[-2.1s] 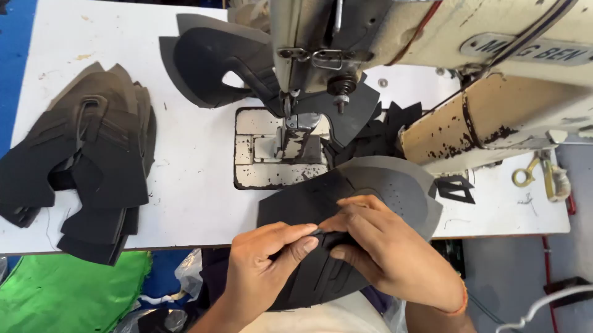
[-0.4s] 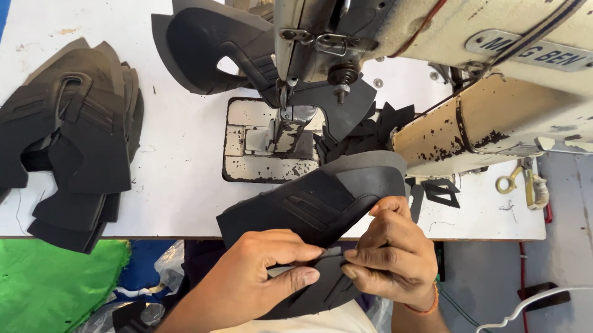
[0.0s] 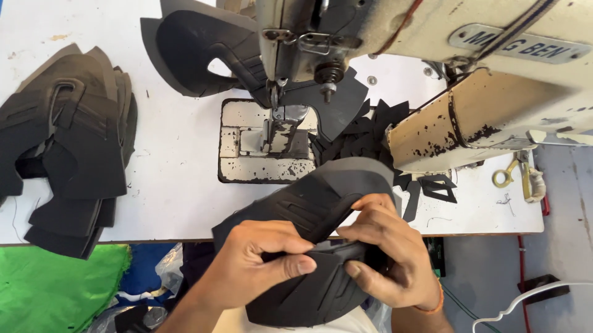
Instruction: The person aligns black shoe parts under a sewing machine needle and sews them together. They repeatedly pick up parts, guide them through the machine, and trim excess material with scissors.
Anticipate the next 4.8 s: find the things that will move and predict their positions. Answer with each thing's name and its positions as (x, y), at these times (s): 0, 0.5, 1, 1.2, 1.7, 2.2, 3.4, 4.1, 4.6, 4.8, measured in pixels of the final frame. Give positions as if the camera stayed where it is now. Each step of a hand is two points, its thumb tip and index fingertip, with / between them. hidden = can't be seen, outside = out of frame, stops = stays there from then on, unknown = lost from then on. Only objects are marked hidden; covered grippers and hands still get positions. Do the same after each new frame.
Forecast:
black shoe upper: (315, 217) (344, 220) (332, 215) (328, 217) (321, 215) (338, 236) (367, 180) (281, 159) stops
left hand: (314, 269)/(312, 255) (302, 254)/(304, 249) (318, 254)/(311, 240) (320, 267)/(312, 242) (325, 263)/(323, 246) (310, 261)/(312, 258) (333, 223)/(332, 216) (279, 125)/(278, 126) (278, 122)/(278, 123) (278, 120)/(279, 121)
right hand: (350, 269)/(345, 237) (345, 264)/(337, 233) (336, 257)/(341, 235) (341, 264)/(346, 249) (338, 262)/(344, 242) (350, 272)/(345, 223) (346, 226)/(358, 208) (301, 139)/(293, 115) stops

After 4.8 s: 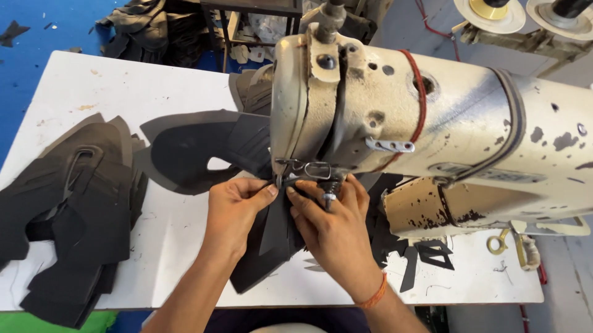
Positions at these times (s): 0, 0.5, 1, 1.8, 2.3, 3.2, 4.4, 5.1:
black shoe upper: (276, 229) (295, 215) (291, 210) (282, 218) (284, 218) (279, 214) (265, 202) (279, 196)
black shoe upper: (208, 146) (208, 146) (208, 146) (237, 94) (244, 98) stops
left hand: (275, 189)/(276, 189) (274, 196)/(272, 196) (271, 190)/(272, 188) (267, 190)/(268, 187) (277, 196)/(274, 190) (277, 202)/(274, 198) (276, 181)/(273, 171) (278, 194)/(265, 188)
right hand: (296, 214)/(290, 193) (434, 230)/(457, 207) (468, 221)/(476, 218) (351, 139)/(352, 136) (282, 227)/(297, 205) (292, 218)/(298, 190) (292, 190)/(295, 183) (294, 230)/(304, 199)

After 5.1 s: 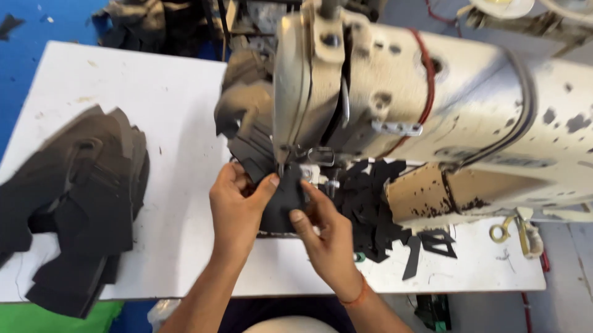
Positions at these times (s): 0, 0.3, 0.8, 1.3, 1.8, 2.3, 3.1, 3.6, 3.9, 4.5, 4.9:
black shoe upper: (276, 180) (275, 182) (274, 180) (252, 219) (271, 199) (273, 203) (269, 193) (257, 187) (253, 185) (233, 175) (235, 132)
left hand: (276, 178)/(263, 172) (269, 160)/(261, 161) (271, 154)/(256, 147) (271, 181)/(263, 179) (273, 177)/(273, 177) (271, 169)/(273, 163) (270, 165)/(266, 159) (269, 148)/(267, 136) (275, 141)/(277, 128) (278, 200)/(280, 203) (273, 155)/(278, 168)
right hand: (292, 213)/(302, 183) (288, 205)/(297, 173) (287, 198)/(302, 166) (306, 181)/(308, 166) (298, 196)/(291, 175) (297, 192)/(291, 172) (291, 213)/(292, 182) (285, 202)/(298, 177) (282, 198)/(295, 168) (287, 196)/(295, 174) (304, 196)/(293, 176)

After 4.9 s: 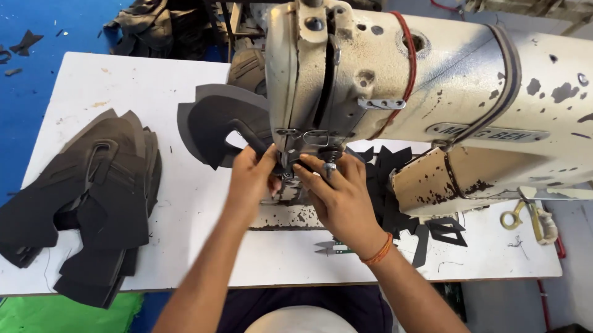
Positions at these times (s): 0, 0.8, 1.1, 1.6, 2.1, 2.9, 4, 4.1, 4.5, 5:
black shoe upper: (236, 118) (229, 109) (227, 116) (235, 144) stops
black shoe upper: (93, 180) (93, 180) (93, 180) (93, 180) (95, 195) (255, 238) (294, 241) (294, 237) (312, 240) (321, 259)
small black fabric scrap: hidden hidden hidden hidden hidden hidden (421, 205) (390, 227) hidden hidden
left hand: (278, 147)/(284, 160) (274, 148)/(282, 143) (276, 149)/(283, 144) (211, 175)/(203, 150) (172, 164)/(146, 152) (247, 303)/(220, 261) (272, 285)/(269, 276) (276, 286)/(273, 274) (288, 297)/(290, 273) (302, 302)/(300, 280)
right hand: (309, 187)/(297, 166) (527, 182)/(543, 195) (476, 204)/(511, 201) (374, 243)/(376, 234) (310, 259)/(310, 252) (268, 298)/(261, 283) (426, 226)/(438, 211) (397, 251)/(401, 243) (308, 318)/(303, 306) (319, 305)/(321, 279)

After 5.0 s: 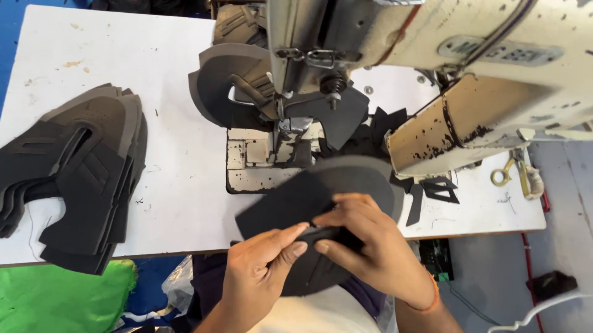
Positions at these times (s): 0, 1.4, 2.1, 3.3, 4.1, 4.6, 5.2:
black shoe upper: (241, 79) (241, 79) (241, 79) (241, 79) (241, 79) (213, 87) (235, 15)
black shoe upper: (320, 213) (330, 237) (386, 198) (291, 140) (303, 138) (292, 139) (284, 143)
left hand: (304, 244)/(301, 223) (311, 246)/(318, 248) (363, 247)/(362, 236) (282, 126)/(281, 125) (282, 130)/(280, 126) (280, 125)/(279, 120) (275, 121)/(271, 118)
right hand: (321, 247)/(323, 219) (356, 244)/(347, 205) (376, 244)/(391, 227) (303, 136)/(300, 110) (469, 142)/(497, 143) (294, 88)/(284, 73) (345, 51)/(349, 63)

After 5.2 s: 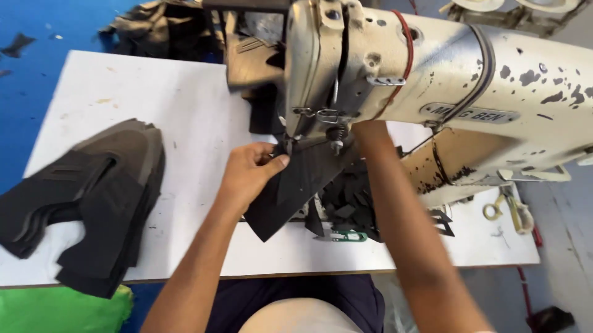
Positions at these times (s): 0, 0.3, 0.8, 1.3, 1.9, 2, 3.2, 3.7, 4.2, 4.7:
black shoe upper: (258, 69) (261, 102) stops
black shoe upper: (296, 180) (298, 186) (293, 180) (291, 178) (281, 175) (280, 175) (286, 164) (285, 186) (285, 194) (282, 190)
left hand: (287, 159)/(283, 155) (290, 161)/(285, 162) (289, 163)/(287, 158) (289, 168)/(284, 162) (287, 150)/(287, 140) (287, 151)/(287, 139) (283, 140)/(271, 137) (287, 155)/(278, 155) (292, 158)/(291, 160) (285, 154)/(277, 148)
right hand: (350, 100)/(352, 109) (310, 195)/(314, 170) (293, 188)/(309, 168) (303, 186)/(309, 161) (305, 162)/(305, 163) (306, 161)/(306, 161) (304, 181)/(308, 155) (340, 166)/(345, 156) (315, 179)/(310, 157) (311, 180)/(310, 159)

